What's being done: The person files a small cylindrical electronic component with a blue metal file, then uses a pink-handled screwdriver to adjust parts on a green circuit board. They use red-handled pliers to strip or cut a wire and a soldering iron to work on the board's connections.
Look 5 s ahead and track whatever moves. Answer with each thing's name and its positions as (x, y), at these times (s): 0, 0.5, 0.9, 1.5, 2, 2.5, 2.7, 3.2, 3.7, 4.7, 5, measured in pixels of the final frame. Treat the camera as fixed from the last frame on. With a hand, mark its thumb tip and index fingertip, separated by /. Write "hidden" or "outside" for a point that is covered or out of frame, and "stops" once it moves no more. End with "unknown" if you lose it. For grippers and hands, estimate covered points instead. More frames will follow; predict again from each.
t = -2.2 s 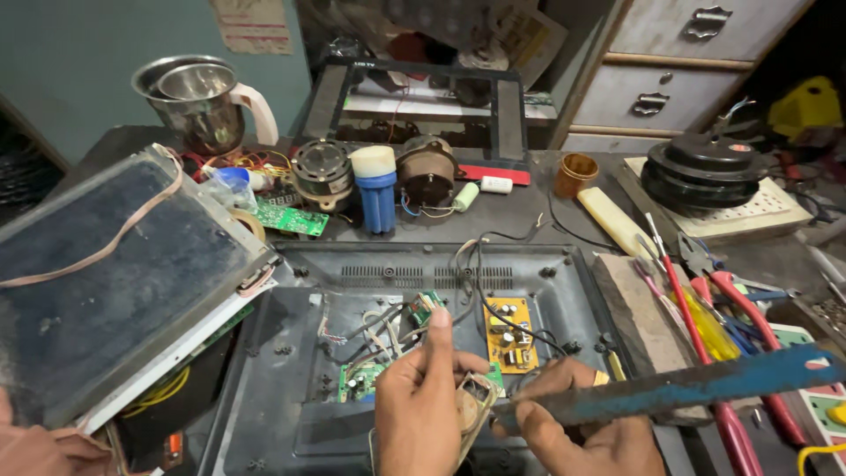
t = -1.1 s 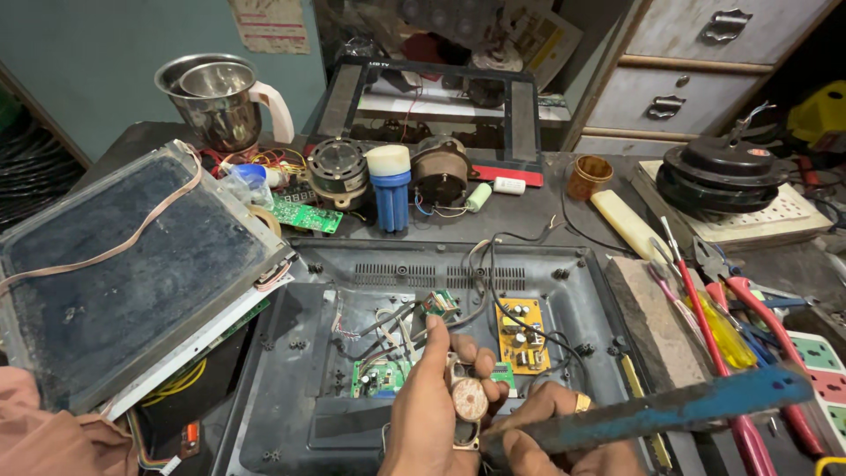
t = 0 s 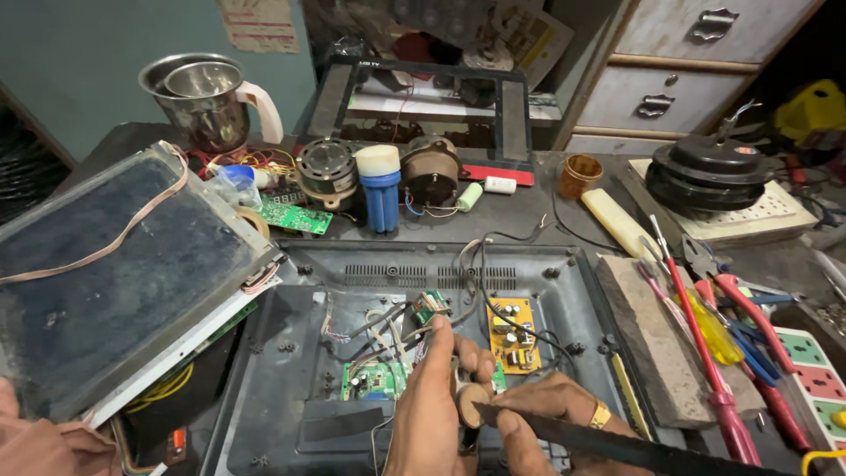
blue hacksaw blade: (634, 451) (649, 440) (641, 447) (638, 421) (634, 412) (623, 415) (631, 399) (572, 352) (523, 374) (597, 347) (611, 390)
small speaker with round magnet: (471, 403) (472, 411) (464, 406) (464, 408) (470, 404) (465, 409) (470, 403) (465, 390) (455, 387) (461, 397) (458, 397)
left hand: (435, 321)/(468, 364) (440, 322)/(471, 370) (419, 328)/(461, 362) (411, 330)/(458, 366) (416, 331)/(461, 363) (414, 326)/(458, 365) (421, 324)/(460, 349) (542, 386)/(529, 380) (513, 373)/(506, 384) (418, 314)/(473, 350) (406, 323)/(464, 355)
right hand: (509, 414)/(509, 411) (506, 408)/(514, 400) (516, 409)/(519, 407) (511, 408)/(512, 404) (521, 396)/(518, 395) (516, 409)/(516, 414) (535, 395)/(532, 397) (521, 424)/(508, 411) (571, 369)/(576, 280) (515, 385)/(513, 360) (520, 382)/(532, 400)

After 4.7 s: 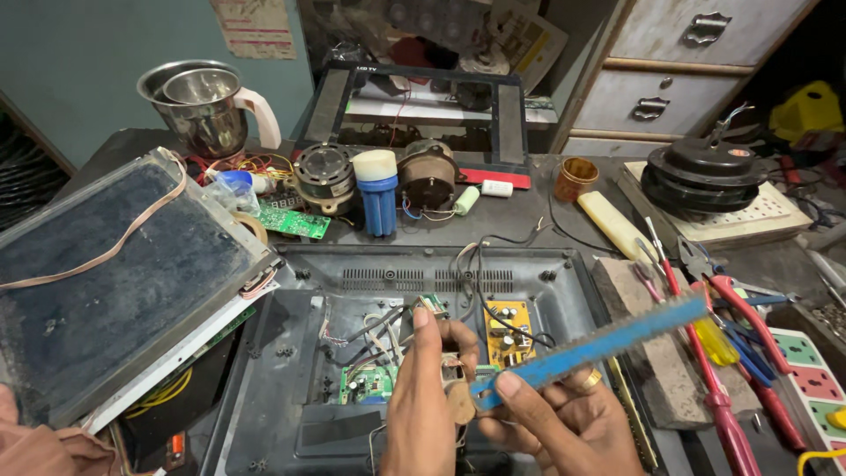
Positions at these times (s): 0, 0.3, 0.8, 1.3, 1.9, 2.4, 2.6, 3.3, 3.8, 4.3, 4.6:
blue hacksaw blade: (592, 349) (606, 391) (603, 409) (618, 418) (601, 419) (613, 396) (604, 402) (627, 401) (623, 391) (700, 381) (621, 338)
small speaker with round magnet: (457, 399) (455, 400) (458, 405) (455, 404) (455, 404) (462, 403) (460, 403) (448, 408) (450, 418) (454, 421) (444, 405)
left hand: (414, 318)/(470, 352) (402, 327)/(461, 358) (407, 331)/(466, 358) (402, 329)/(466, 357) (402, 327)/(466, 355) (411, 319)/(474, 368) (416, 321)/(473, 370) (373, 317)/(450, 354) (358, 330)/(446, 385) (362, 329)/(448, 385) (354, 318)/(437, 351)
right hand: (512, 388)/(510, 363) (517, 384)/(529, 402) (509, 394)/(521, 403) (510, 397)/(532, 409) (511, 397)/(533, 416) (523, 399)/(543, 413) (509, 406)/(538, 419) (510, 412)/(514, 399) (522, 403)/(517, 394) (551, 361)/(545, 340) (543, 368)/(533, 393)

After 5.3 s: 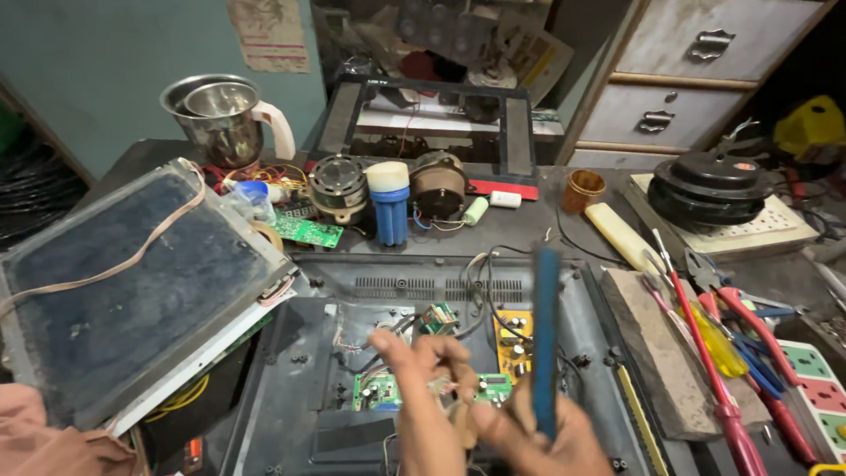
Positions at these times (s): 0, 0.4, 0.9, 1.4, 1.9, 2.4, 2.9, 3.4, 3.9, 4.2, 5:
small speaker with round magnet: (461, 419) (447, 412) (463, 420) (465, 413) (529, 356) (516, 372) (508, 361) (535, 376) (520, 384) (498, 392) (443, 376)
peach cloth: (55, 444) (55, 444) (55, 444) (55, 444) (11, 455) outside (438, 406) (407, 371) (133, 355) (199, 355) (199, 355)
left hand: (373, 337)/(463, 358) (366, 327)/(452, 370) (369, 331)/(476, 374) (374, 330)/(466, 346) (137, 345)/(83, 336) (325, 370)/(295, 352) (499, 364)/(476, 340) (405, 344)/(388, 319) (298, 351)/(279, 327) (473, 368)/(468, 341) (408, 330)/(456, 332)
right hand: (490, 409)/(540, 425) (678, 323)/(682, 320) (610, 347)/(612, 324) (474, 440)/(472, 386) (530, 378)/(528, 325) (550, 351)/(509, 329) (518, 385)/(487, 359) (571, 365)/(514, 341) (548, 369)/(490, 346) (521, 369)/(474, 357) (696, 340)/(710, 329)

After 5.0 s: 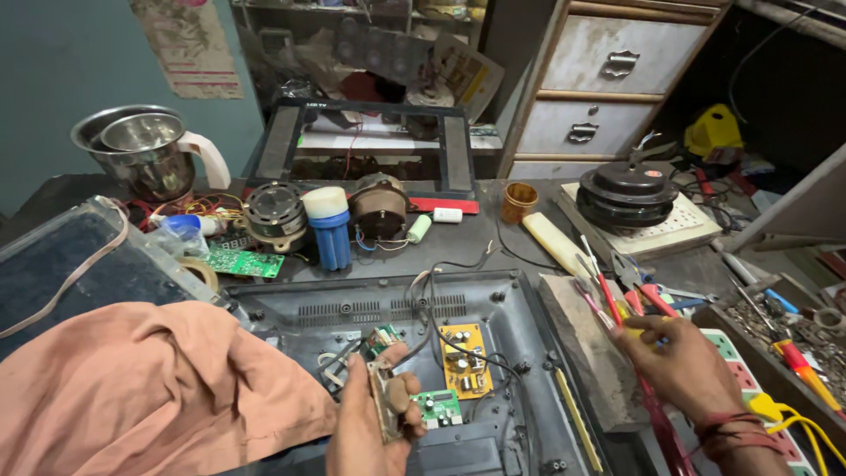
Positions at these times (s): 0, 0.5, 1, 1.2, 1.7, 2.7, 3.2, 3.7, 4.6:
small speaker with round magnet: (390, 398) (414, 401) (415, 398) (411, 398) (379, 388) (346, 391) (366, 391) (372, 401) (352, 402)
pink toothbrush: (601, 313) (597, 316) (594, 308) (624, 294) (419, 398) (405, 422) (427, 395) (417, 420) (434, 424)
left hand: (351, 356)/(401, 352) (372, 359)/(426, 350) (384, 355)/(425, 346) (375, 353)/(422, 343) (295, 357)/(378, 332) (272, 353)/(351, 325) (326, 346)/(390, 333) (326, 344)/(412, 352) (311, 351)/(381, 341)
right hand: (622, 336)/(635, 324) (624, 338)/(631, 318) (615, 329)/(625, 319) (631, 298)/(644, 292) (454, 419)/(445, 380) (456, 452)/(423, 424) (467, 431)/(435, 384) (479, 424)/(439, 390) (469, 442)/(445, 414)

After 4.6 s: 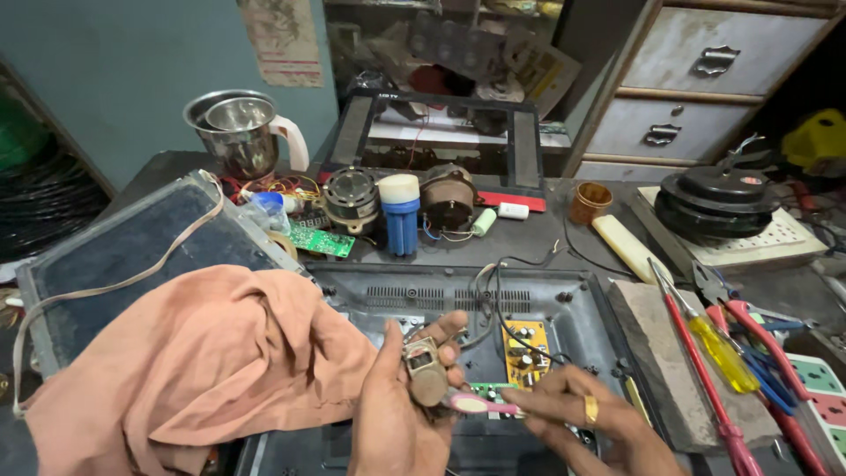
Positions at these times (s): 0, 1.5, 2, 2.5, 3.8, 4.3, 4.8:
small speaker with round magnet: (426, 379) (438, 367) (443, 371) (450, 370) (455, 387) (447, 387) (461, 390)
pink toothbrush: (513, 410) (543, 409) (528, 430) (562, 400) (530, 421) (515, 411) (524, 416)
left hand: (389, 326)/(456, 325) (383, 320)/(455, 327) (388, 318)/(460, 328) (398, 320)/(473, 334) (412, 329)/(478, 342) (411, 328)/(466, 339) (437, 325)/(475, 344)
right hand: (534, 437)/(512, 405) (570, 427)/(546, 417) (544, 450)/(520, 425) (577, 423)/(559, 393) (538, 435)/(527, 412) (527, 429)/(520, 401) (531, 433)/(523, 410)

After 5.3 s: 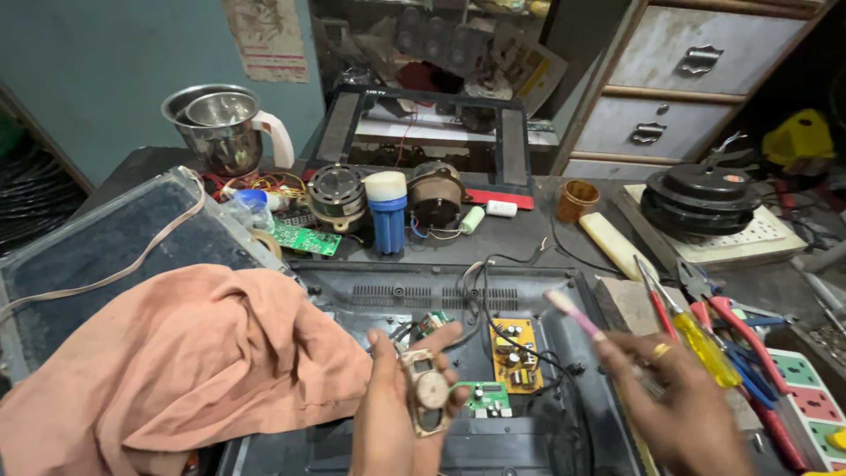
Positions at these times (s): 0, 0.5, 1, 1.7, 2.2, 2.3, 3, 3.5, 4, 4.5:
small speaker with round magnet: (427, 390) (437, 393) (471, 418) (512, 434) stops
pink toothbrush: (595, 333) (649, 341) hidden hidden hidden hidden hidden hidden hidden hidden
thin grey speaker wire: hidden hidden hidden outside (511, 414) (508, 408) (514, 396) (511, 395) (514, 400) (478, 367)
left hand: (374, 328)/(455, 324) (411, 330)/(461, 332) (460, 378)/(466, 350) outside/(494, 466) (494, 423)/(497, 406) (494, 411)/(495, 399) (500, 397)/(498, 400) (501, 400)/(497, 402) (509, 413)/(505, 408) (479, 376)/(466, 378)
right hand: (600, 354)/(604, 342) (658, 365)/(664, 350) (498, 458)/(498, 374) (516, 470)/(504, 407) (532, 404)/(520, 390) (531, 410)/(517, 385) (533, 390)/(531, 413) (527, 399)/(524, 395) (526, 393)/(526, 400) (514, 460)/(520, 416)

